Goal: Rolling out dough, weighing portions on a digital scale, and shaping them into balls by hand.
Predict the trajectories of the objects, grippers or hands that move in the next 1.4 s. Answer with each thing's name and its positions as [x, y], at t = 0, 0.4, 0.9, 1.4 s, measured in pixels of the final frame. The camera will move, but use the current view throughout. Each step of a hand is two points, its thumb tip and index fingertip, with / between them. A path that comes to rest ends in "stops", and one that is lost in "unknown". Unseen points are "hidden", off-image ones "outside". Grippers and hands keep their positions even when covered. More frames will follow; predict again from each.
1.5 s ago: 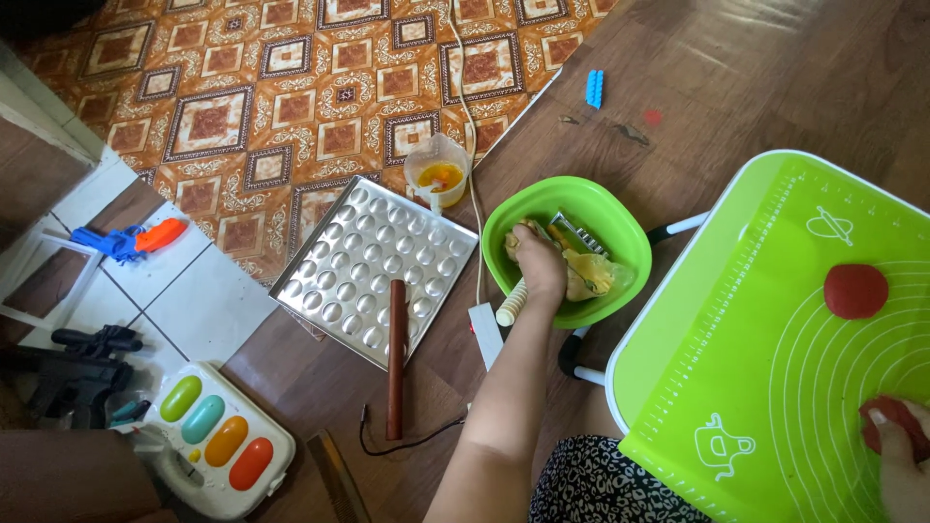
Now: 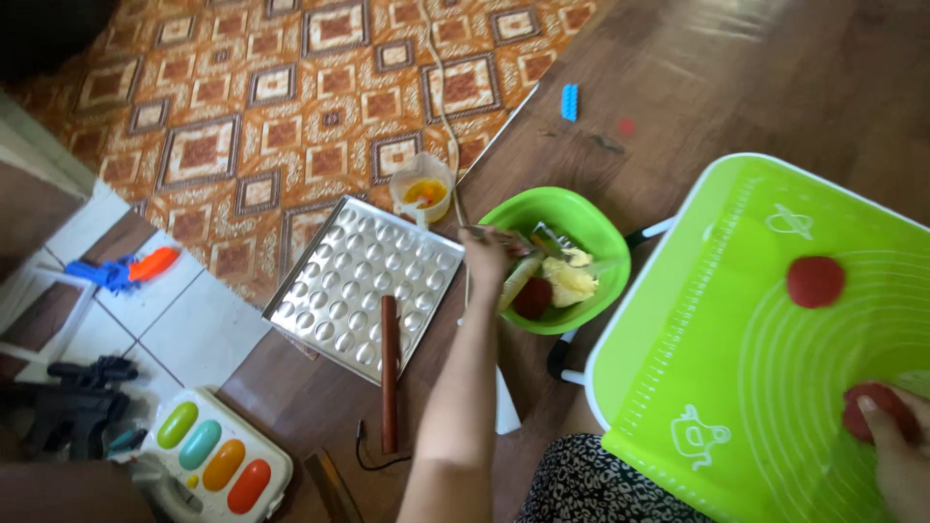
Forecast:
metal spoon with butter: [503, 241] [612, 232] [789, 332] [804, 350]
red dough lump: [875, 413] [884, 414] [865, 419] [897, 420]
left hand: [487, 230]/[484, 229] [550, 201]/[545, 212] [722, 292]/[712, 288] [728, 320]/[723, 325]
right hand: [867, 400]/[882, 385] [865, 427]/[863, 394] [865, 417]/[867, 403] outside/[886, 405]

